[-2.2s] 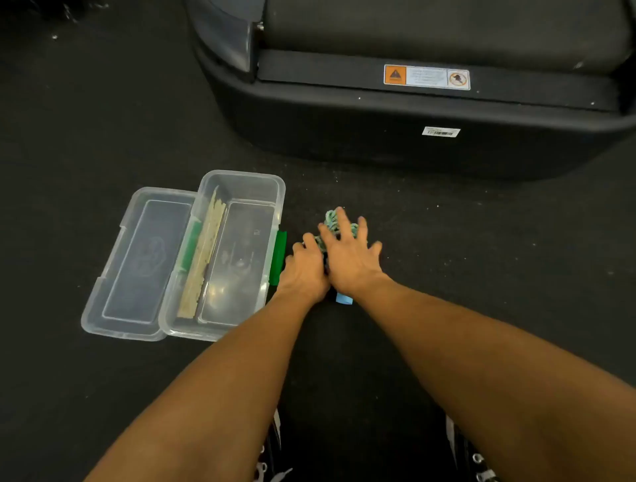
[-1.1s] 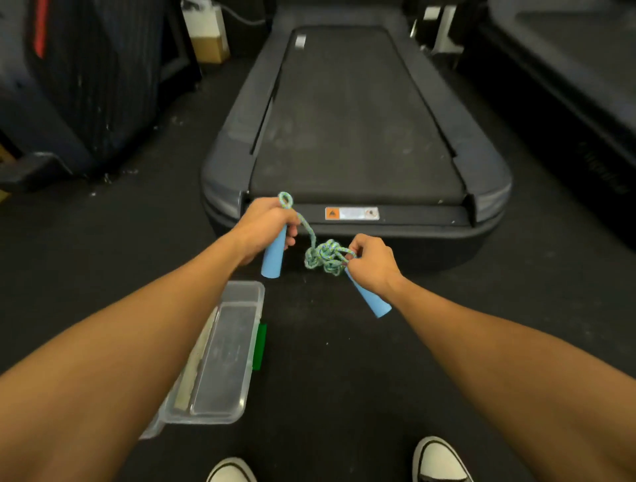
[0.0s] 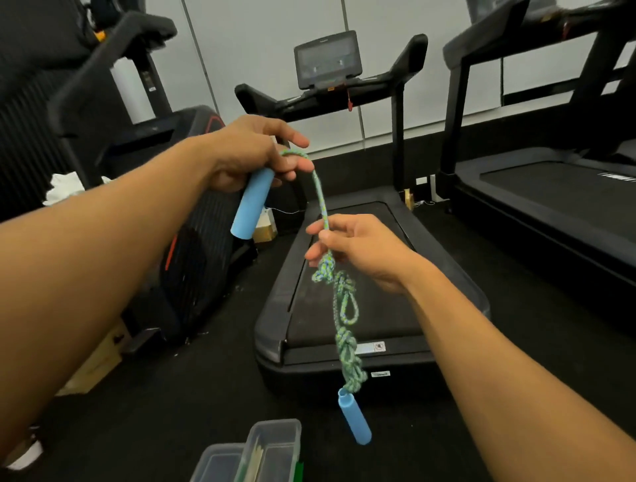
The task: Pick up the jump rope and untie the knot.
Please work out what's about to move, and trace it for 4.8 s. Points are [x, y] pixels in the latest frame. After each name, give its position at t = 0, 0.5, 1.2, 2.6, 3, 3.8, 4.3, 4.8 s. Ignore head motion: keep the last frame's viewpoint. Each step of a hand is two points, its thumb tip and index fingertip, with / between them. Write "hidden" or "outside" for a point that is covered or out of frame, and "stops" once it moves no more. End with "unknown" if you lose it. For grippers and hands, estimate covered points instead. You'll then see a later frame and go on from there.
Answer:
green jump rope with blue handles: [336, 283] [366, 251] [359, 244] [330, 213] [317, 208] [299, 193] [319, 208] [319, 211]
left hand: [286, 169]/[307, 152] [332, 197]/[336, 210] [306, 196]/[311, 200] [293, 186]/[299, 180] [270, 188]/[285, 168] [287, 183]/[277, 163] [283, 166]/[285, 193] [286, 174]/[294, 194]
right hand: [322, 233]/[310, 234] [330, 191]/[328, 199] [320, 196]/[320, 197] [315, 190]/[303, 182] [306, 182]/[292, 176] [297, 186]/[299, 166] [303, 166]/[287, 179] [303, 183]/[290, 182]

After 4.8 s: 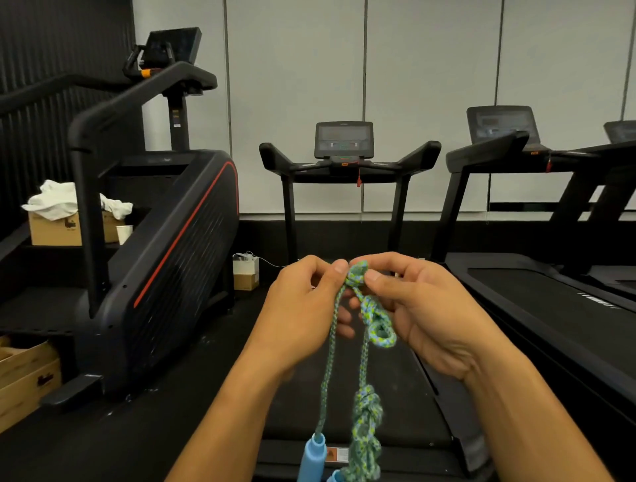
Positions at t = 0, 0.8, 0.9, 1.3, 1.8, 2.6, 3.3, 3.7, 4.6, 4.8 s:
green jump rope with blue handles: [370, 310] [372, 302] [371, 301] [374, 303] [367, 300] [376, 301] [367, 278] [371, 275] [402, 338] [410, 334]
left hand: [344, 263]/[347, 286] [357, 275]/[366, 257] [358, 272]/[364, 256] [361, 274]/[355, 247] [355, 271]/[355, 256] [358, 266]/[358, 263] [347, 280]/[368, 252] [348, 269]/[366, 270] [189, 226]/[207, 222] [171, 228]/[195, 230]
right hand: [365, 278]/[348, 272] [370, 280]/[361, 257] [371, 283]/[362, 254] [366, 281]/[367, 259] [357, 271]/[356, 253] [363, 268]/[365, 256] [368, 269]/[374, 260] [371, 272]/[371, 258] [357, 298]/[357, 320] [365, 285]/[371, 317]

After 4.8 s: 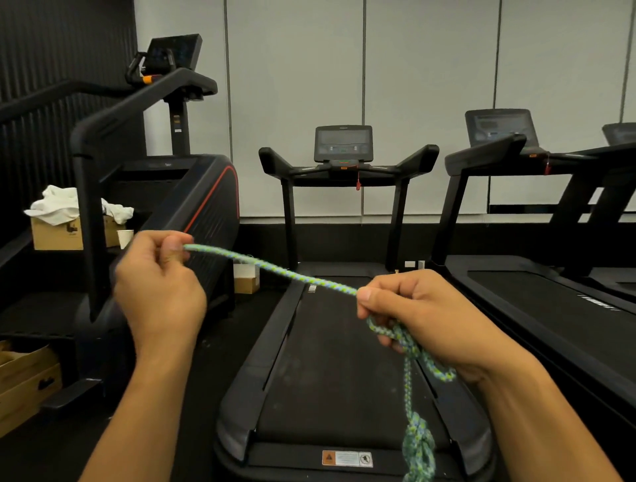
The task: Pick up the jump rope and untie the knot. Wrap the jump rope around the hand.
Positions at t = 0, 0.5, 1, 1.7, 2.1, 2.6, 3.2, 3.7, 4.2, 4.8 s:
green jump rope with blue handles: [399, 336] [392, 345] [369, 322] [347, 296] [340, 296] [347, 287] [344, 290] [328, 290] [340, 293] [350, 291]
left hand: [168, 234]/[191, 235] [347, 296]/[345, 301] [274, 243]/[280, 254] [342, 286]/[349, 266] [334, 286]/[340, 274] [333, 279]/[342, 274] [328, 272]/[335, 278] [311, 263]/[322, 273] [325, 272]/[339, 274] [336, 278]/[348, 265]
right hand: [355, 289]/[361, 320] [342, 291]/[350, 322] [353, 294]/[325, 291] [359, 305]/[337, 267] [351, 308]/[339, 277] [349, 292]/[345, 266] [351, 287]/[342, 274] [336, 288]/[329, 280] [349, 283]/[336, 274] [360, 283]/[349, 275]

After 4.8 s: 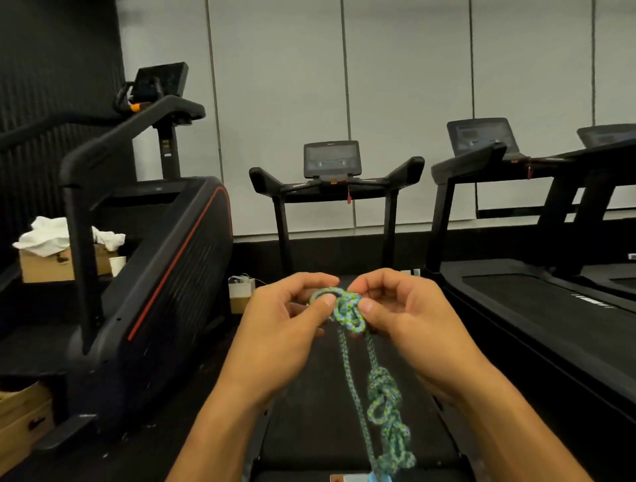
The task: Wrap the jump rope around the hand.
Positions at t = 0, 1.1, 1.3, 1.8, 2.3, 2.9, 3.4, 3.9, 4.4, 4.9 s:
green jump rope with blue handles: [347, 312] [334, 312] [345, 312] [346, 313] [337, 315] [340, 317] [343, 320] [331, 329] [348, 321] [363, 329]
left hand: [332, 300]/[343, 286] [326, 293]/[333, 281] [332, 294]/[344, 289] [335, 287]/[347, 287] [325, 288]/[336, 284] [330, 287]/[338, 282] [334, 287]/[342, 283] [299, 277]/[306, 279] [312, 270]/[326, 314] [364, 325]/[356, 341]
right hand: [356, 303]/[345, 296] [343, 299]/[331, 296] [352, 297]/[340, 293] [354, 299]/[340, 294] [343, 301]/[331, 297] [349, 302]/[335, 298] [353, 304]/[339, 302] [340, 317]/[327, 318] [356, 295]/[344, 292] [365, 287]/[351, 282]

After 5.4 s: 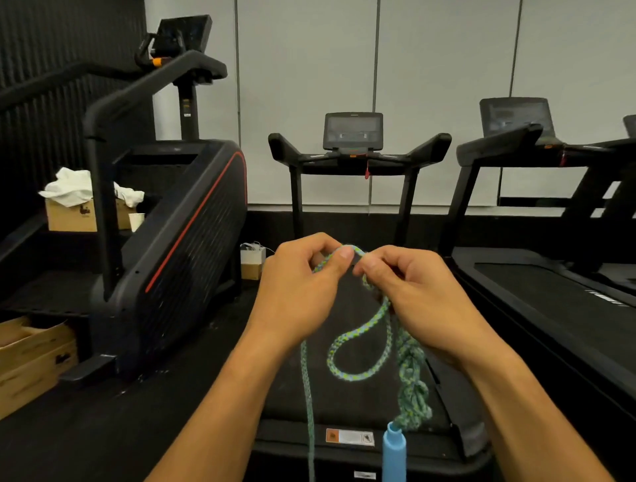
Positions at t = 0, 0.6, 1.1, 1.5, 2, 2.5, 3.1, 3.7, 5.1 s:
green jump rope with blue handles: [384, 313] [389, 332] [380, 321] [380, 294] [374, 299] [384, 342] [378, 323] [371, 318] [355, 286]
left hand: [351, 246]/[357, 260] [246, 206]/[262, 224] [360, 248]/[363, 253] [242, 213]/[249, 224] [332, 246]/[329, 254] [336, 235]/[343, 223] [323, 242]/[330, 244] [335, 233]/[335, 247] [354, 259]/[356, 244]
right hand: [363, 257]/[352, 275] [357, 250]/[360, 288] [354, 244]/[353, 277] [350, 250]/[357, 282] [346, 250]/[349, 286] [346, 237]/[344, 272] [358, 266]/[342, 256] [350, 275]/[350, 264] [357, 272]/[364, 240]

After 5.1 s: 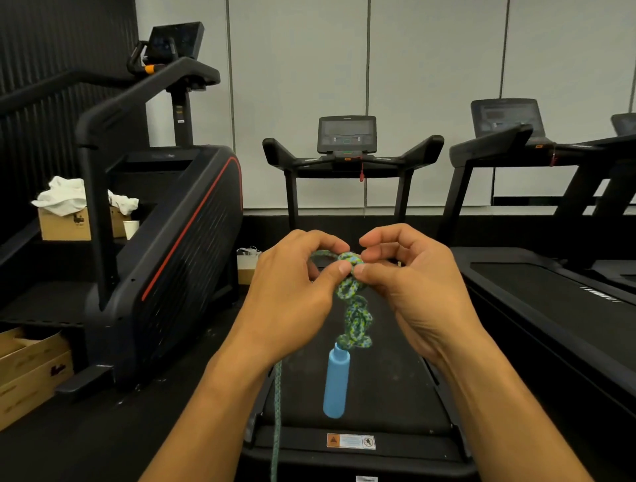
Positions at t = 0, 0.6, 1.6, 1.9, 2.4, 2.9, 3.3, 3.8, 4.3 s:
green jump rope with blue handles: [351, 290] [346, 299] [346, 295] [352, 325] [348, 302] [349, 311] [355, 295] [349, 296] [349, 299]
left hand: [350, 263]/[351, 248] [343, 250]/[343, 255] [342, 252]/[348, 247] [365, 258]/[365, 257] [353, 271]/[347, 255] [351, 274]/[362, 263] [349, 272]/[353, 259] [337, 251]/[337, 235] [342, 263]/[351, 246]
right hand: [353, 276]/[358, 244] [342, 267]/[343, 249] [351, 249]/[354, 250] [373, 236]/[375, 248] [350, 259]/[362, 272] [364, 280]/[358, 250] [371, 273]/[360, 244] [349, 261]/[370, 221] [348, 270]/[342, 246]

